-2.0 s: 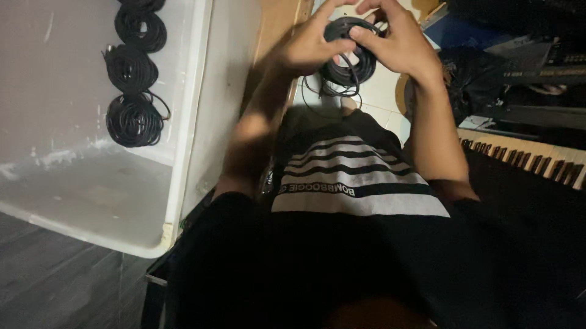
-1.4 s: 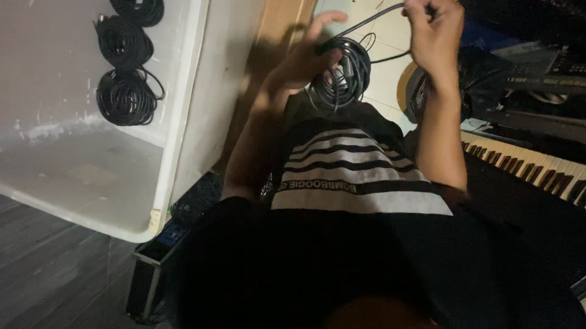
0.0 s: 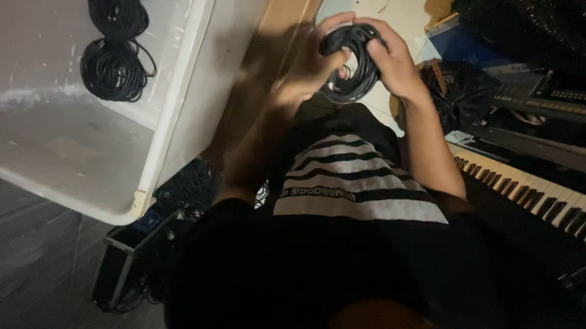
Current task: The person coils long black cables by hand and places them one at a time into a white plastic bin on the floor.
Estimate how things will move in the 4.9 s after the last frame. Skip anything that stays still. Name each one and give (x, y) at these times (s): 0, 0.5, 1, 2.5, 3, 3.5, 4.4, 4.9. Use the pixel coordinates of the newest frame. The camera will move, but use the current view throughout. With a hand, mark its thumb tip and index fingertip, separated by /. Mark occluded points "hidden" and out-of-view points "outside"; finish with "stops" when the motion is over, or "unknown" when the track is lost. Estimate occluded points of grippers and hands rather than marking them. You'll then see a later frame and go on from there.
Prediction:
coiled black cable: (350, 62) (328, 21) (362, 81) (311, 66) (341, 112) (309, 30) (373, 94) (360, 94)
left hand: (345, 56)/(348, 22) (316, 16)/outside (361, 85)/(358, 57) (316, 54)/(323, 34) (340, 108)/(346, 95) (316, 33)/(313, 30) (360, 96)/(370, 72) (349, 92)/(359, 71)
right hand: (373, 41)/(360, 22) (342, 86)/(341, 83) (354, 76)/(366, 70) (346, 67)/(347, 63) (368, 50)/(380, 49) (346, 86)/(355, 100) (399, 9)/(397, 34) (362, 37)/(371, 32)

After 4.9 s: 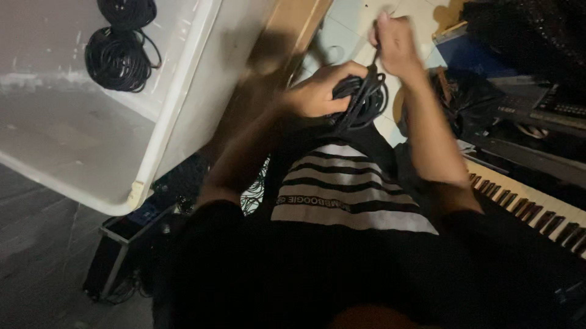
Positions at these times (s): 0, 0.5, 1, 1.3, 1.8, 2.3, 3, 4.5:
coiled black cable: (361, 101) (313, 27) (370, 112) (352, 83) (345, 94) (347, 87) (369, 97) (365, 84)
left hand: (349, 99)/(360, 78) (292, 13)/outside (374, 105)/(378, 71) (352, 76)/(351, 53) (346, 97)/(355, 67) (350, 90)/(355, 58) (361, 85)/(355, 53) (372, 82)/(361, 64)
right hand: (364, 43)/(374, 39) (362, 98)/(378, 99) (381, 52)/(387, 55) (342, 58)/(332, 57) (386, 27)/(389, 47) (390, 54)/(394, 69) (363, 44)/(363, 67) (383, 51)/(374, 37)

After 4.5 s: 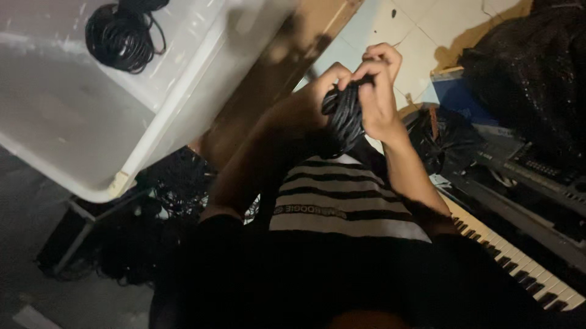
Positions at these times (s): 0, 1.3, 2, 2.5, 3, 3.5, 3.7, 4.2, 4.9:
coiled black cable: (344, 114) (283, 95) outside outside outside outside outside outside outside
left hand: (351, 114)/(344, 96) (291, 102)/(264, 78) outside outside outside outside outside outside outside
right hand: (364, 90)/(359, 76) (311, 64)/(301, 57) outside outside outside outside outside outside outside

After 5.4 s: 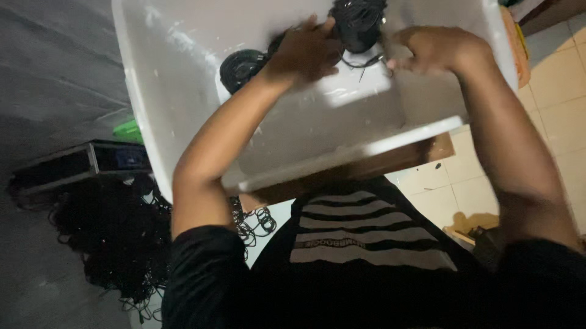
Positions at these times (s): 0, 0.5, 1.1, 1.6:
left hand: (335, 75)/(339, 44) (385, 214)/(385, 159) (345, 258)/(338, 232) (332, 281)/(332, 265)
right hand: (389, 69)/(394, 46) (387, 205)/(389, 161) (357, 253)/(348, 231) (335, 279)/(328, 270)

